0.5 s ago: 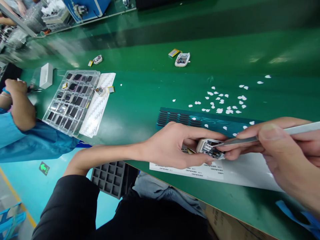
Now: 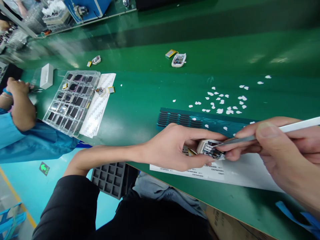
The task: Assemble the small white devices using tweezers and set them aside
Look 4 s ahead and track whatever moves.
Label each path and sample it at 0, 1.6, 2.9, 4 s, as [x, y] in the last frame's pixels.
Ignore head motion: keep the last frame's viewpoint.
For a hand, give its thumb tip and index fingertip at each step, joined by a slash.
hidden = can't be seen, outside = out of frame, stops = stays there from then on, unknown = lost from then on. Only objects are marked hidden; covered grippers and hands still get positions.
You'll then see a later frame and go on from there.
metal tweezers: [267, 133] [275, 126] [297, 153] [231, 167]
small white device with battery: [210, 149] [197, 113] [179, 90] [188, 110]
left hand: [214, 162]/[228, 141] [199, 110]/[202, 110] [180, 89]/[183, 96] [199, 110]/[177, 117]
right hand: [252, 125]/[236, 140] [245, 127]/[228, 121] [259, 144]/[257, 121] [233, 186]/[226, 166]

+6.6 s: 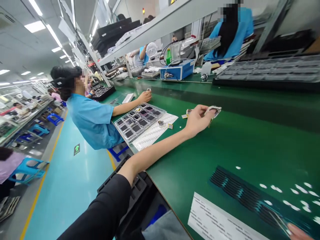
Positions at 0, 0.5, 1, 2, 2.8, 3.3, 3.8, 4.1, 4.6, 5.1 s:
small white device with battery: [214, 112] [315, 225] [306, 231] outside [300, 231] [296, 228] [302, 238] outside outside outside
left hand: [214, 112]/[215, 112] outside outside outside [297, 238]/outside outside/[298, 230] outside outside outside outside

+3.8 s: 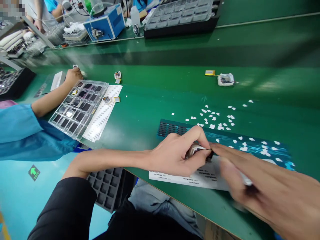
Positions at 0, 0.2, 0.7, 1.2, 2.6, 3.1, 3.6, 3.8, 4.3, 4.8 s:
metal tweezers: [245, 180] [265, 178] [277, 149] [253, 151] hidden hidden [258, 148] [257, 147] [257, 148] [255, 145]
small white device with battery: [201, 153] [205, 157] [211, 155] [205, 159] [211, 154] [212, 155] [212, 156] [211, 156] [208, 159] [194, 116]
left hand: [209, 156]/[205, 149] [211, 159]/[206, 153] [221, 156]/[214, 150] [215, 165]/[206, 163] [214, 164]/[227, 150] [212, 166]/[228, 149] [212, 168]/[229, 150] [211, 167]/[227, 151] [204, 164]/[228, 159] [196, 116]/[200, 122]
right hand: [230, 175]/[225, 159] [219, 162]/[214, 155] [236, 140]/[224, 155] [242, 140]/[231, 160] unknown

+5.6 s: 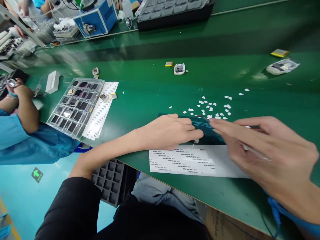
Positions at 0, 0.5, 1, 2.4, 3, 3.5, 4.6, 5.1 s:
metal tweezers: [247, 148] [261, 143] [244, 170] [240, 164] [243, 176] [237, 172] [226, 154] [235, 149]
small white device with battery: [196, 139] [189, 107] [189, 110] [188, 111] [145, 70] hidden [132, 71] [132, 71]
small white device with battery: [179, 69] [179, 69] [179, 69] [179, 69] [179, 69] [157, 70] [200, 131] [199, 130]
left hand: [183, 133]/[191, 138] [190, 105]/[188, 107] [196, 112]/[188, 114] [209, 115]/[185, 116] [143, 72]/[144, 63] [158, 76]/[158, 73] [206, 136]/[205, 130] [207, 134]/[203, 128]
right hand: [223, 132]/[214, 123] [242, 138]/[236, 121] [239, 161]/[220, 142] [221, 157]/[210, 147] [222, 155]/[218, 146] [219, 150]/[214, 141] [211, 138]/[214, 135] [217, 137]/[218, 134]

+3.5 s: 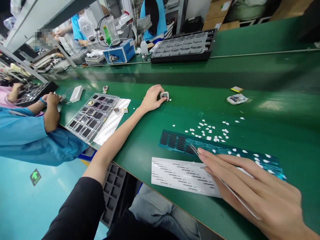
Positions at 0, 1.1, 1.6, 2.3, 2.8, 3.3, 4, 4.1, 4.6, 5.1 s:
metal tweezers: [226, 185] [220, 170] [227, 166] [225, 170] [223, 172] [212, 176] [224, 157] [230, 157] [240, 163] [241, 168]
small white device with battery: [165, 96] [195, 146] [195, 146] [198, 155] [195, 150] [195, 155] [196, 159] [196, 158] [202, 155] [197, 152]
left hand: [166, 98]/[165, 96] [202, 152]/[202, 148] [203, 151]/[200, 145] [207, 159]/[209, 159] [198, 156]/[198, 146] [203, 160]/[196, 154] [204, 161]/[206, 155] [205, 164]/[210, 154] [204, 160]/[206, 152] [202, 158]/[204, 151]
right hand: [214, 166]/[205, 155] [207, 155]/[209, 153] [212, 154]/[213, 152] [222, 152]/[217, 137] [223, 163]/[214, 144] [219, 167]/[208, 147] [204, 156]/[203, 160] [207, 156]/[205, 159] [221, 159]/[209, 150] unknown

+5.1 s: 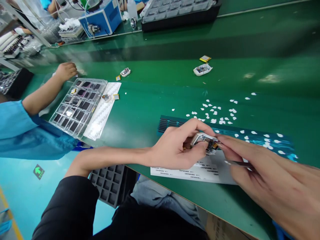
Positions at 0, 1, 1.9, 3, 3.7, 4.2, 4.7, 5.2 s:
metal tweezers: [260, 157] [262, 170] hidden [257, 139] [260, 139] [261, 139] [262, 139] [261, 143]
small white device with battery: [205, 143] [203, 145] [216, 162] [201, 161] [211, 146] [212, 147] [212, 149] [209, 153]
left hand: [210, 147]/[211, 138] [211, 146]/[203, 144] [229, 169]/[217, 158] [206, 164]/[206, 162] [218, 156]/[223, 141] [218, 158]/[223, 141] [217, 158]/[224, 143] [207, 152]/[223, 149]

